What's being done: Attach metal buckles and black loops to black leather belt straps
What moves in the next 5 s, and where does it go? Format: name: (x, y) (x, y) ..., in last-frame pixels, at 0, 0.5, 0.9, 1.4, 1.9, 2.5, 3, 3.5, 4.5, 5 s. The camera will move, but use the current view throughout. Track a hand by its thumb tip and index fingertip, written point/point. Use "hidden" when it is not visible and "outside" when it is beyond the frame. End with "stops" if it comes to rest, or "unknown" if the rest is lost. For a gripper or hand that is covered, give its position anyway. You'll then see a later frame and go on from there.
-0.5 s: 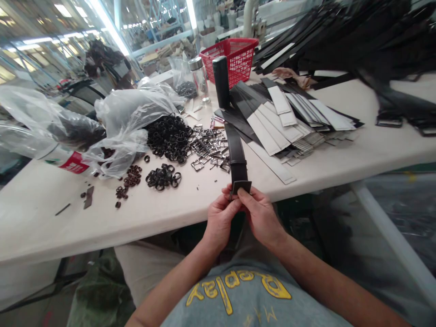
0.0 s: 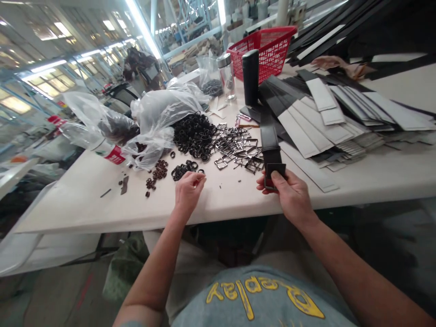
black leather belt strap: (270, 147) (261, 153) (260, 152) (253, 163) (243, 166) (240, 172) (243, 178) (249, 169) (223, 183) (208, 195)
metal buckle: (275, 173) (267, 177) (265, 179) (259, 184) (251, 191) hidden hidden hidden hidden hidden
black belt loop: hidden hidden hidden (229, 185) (242, 189) (250, 192) (255, 197) (251, 195) (244, 198) hidden
left hand: (206, 179)/(207, 178) (198, 168)/(200, 169) (200, 165)/(200, 165) (231, 181)/(233, 175) (237, 185)/(239, 184) (244, 195)/(245, 185) (255, 200)/(256, 192) (251, 202)/(254, 186) (236, 192)/(245, 187) (247, 213)/(254, 204)
right hand: (271, 170)/(265, 173) (262, 177)/(259, 183) (261, 179)/(259, 184) (254, 188)/(255, 196) (249, 198)/(249, 203) (247, 198)/(246, 203) (250, 202)/(248, 206) (253, 198)/(247, 198) (248, 206)/(246, 209) (246, 225)/(233, 214)

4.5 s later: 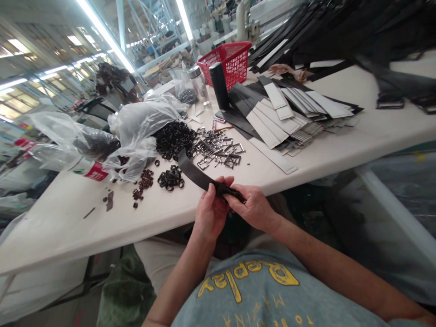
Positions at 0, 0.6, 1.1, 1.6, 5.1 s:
black leather belt strap: (202, 179) (189, 190) (189, 196) (190, 200) hidden
left hand: (213, 184)/(221, 180) (221, 199)/(229, 192) unknown
right hand: (226, 196)/(225, 199) (223, 210)/(213, 204) unknown

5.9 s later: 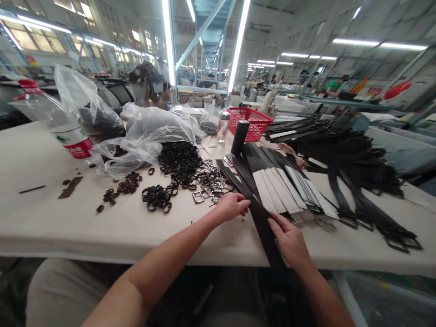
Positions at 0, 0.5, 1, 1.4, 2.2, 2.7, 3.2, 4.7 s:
black leather belt strap: (262, 223) (255, 214) (212, 252) (206, 263) (195, 264) (222, 252) (242, 242) (225, 264)
black belt loop: hidden hidden hidden hidden hidden hidden (167, 204) (218, 258)
left hand: (250, 202)/(250, 208) (253, 218)/(252, 226) (173, 215)/(176, 218) (180, 253)/(183, 238) (186, 264)/(190, 250) (195, 286)/(197, 293) (164, 209)/(168, 208) (208, 242)/(216, 246)
right hand: (268, 218)/(264, 212) (264, 235)/(254, 225) (252, 275)/(260, 296) (211, 276)/(214, 248) (195, 263)/(194, 266) (213, 252)/(214, 252) (232, 240)/(234, 241) (221, 265)/(220, 266)

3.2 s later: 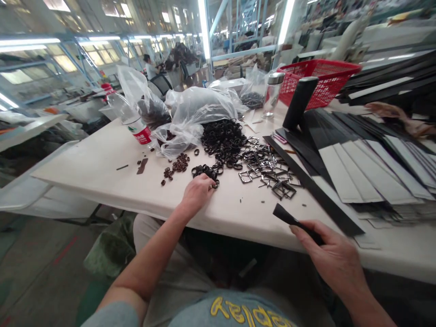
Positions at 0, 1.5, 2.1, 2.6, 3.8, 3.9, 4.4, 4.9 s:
black leather belt strap: (307, 231) (286, 249) (285, 252) (282, 244) (305, 245) stops
black belt loop: (215, 183) (278, 241) hidden hidden hidden hidden hidden hidden
left hand: (212, 188)/(216, 187) (264, 223)/(272, 229) (281, 251)/(294, 234) (274, 236)/(291, 228) (233, 176)/(235, 177) (233, 174)/(233, 176) (230, 178)/(229, 179) (248, 181)/(245, 179)
right hand: (293, 226)/(294, 228) (281, 249)/(279, 250) (276, 256)/(263, 238) (271, 244)/(259, 236) (289, 217)/(289, 230) stops

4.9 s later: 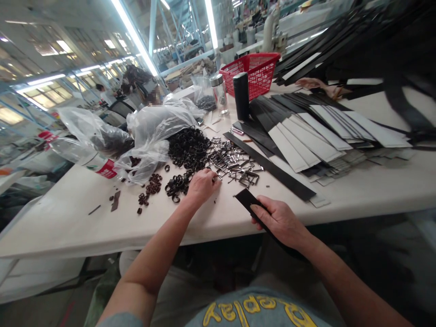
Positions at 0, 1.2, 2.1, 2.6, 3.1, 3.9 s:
black leather belt strap: (268, 223) (251, 218) (244, 219) (242, 216) (241, 209) (249, 231)
metal buckle: (219, 176) (230, 207) (231, 204) (236, 205) (244, 213) (246, 225)
left hand: (218, 180)/(216, 179) (233, 209)/(234, 203) (227, 204)/(232, 203) (229, 205)/(232, 206) (241, 212)/(220, 186) (240, 221)/(238, 219)
right hand: (251, 206)/(256, 215) (243, 217)/(237, 218) (240, 219)/(240, 227) (244, 224)/(243, 233) (245, 222)/(242, 229) (245, 231)/(245, 237)

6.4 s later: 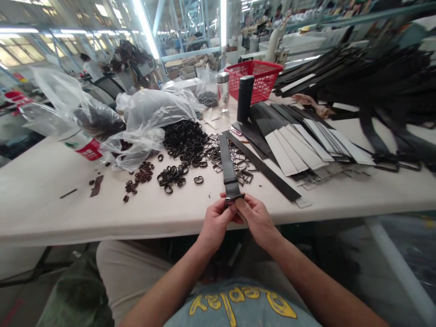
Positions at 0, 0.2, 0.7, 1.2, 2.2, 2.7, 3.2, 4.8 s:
black leather belt strap: (229, 170) (233, 166) (232, 165) (230, 165) (232, 164) (231, 164) (218, 164) (225, 172)
black belt loop: (230, 182) (234, 176) (235, 173) (233, 174) (236, 176) (235, 176) hidden hidden
black belt loop: (199, 180) (199, 180) (199, 179) (226, 186) (235, 190) (237, 186) (230, 182) (236, 183)
metal buckle: (234, 198) (236, 187) (239, 183) (236, 183) (243, 188) (242, 186) hidden hidden
left hand: (240, 205)/(241, 206) (244, 201)/(244, 203) (199, 184)/(200, 183) (226, 189)/(223, 190) (234, 194)/(238, 189) (242, 189)/(236, 197) (230, 172)/(235, 172) unknown
right hand: (236, 197)/(225, 198) (236, 190)/(227, 193) (237, 185)/(235, 188) (233, 186)/(235, 192) (233, 190)/(234, 191) (239, 187)/(239, 193) (233, 189)/(232, 188) (241, 184)/(235, 189)

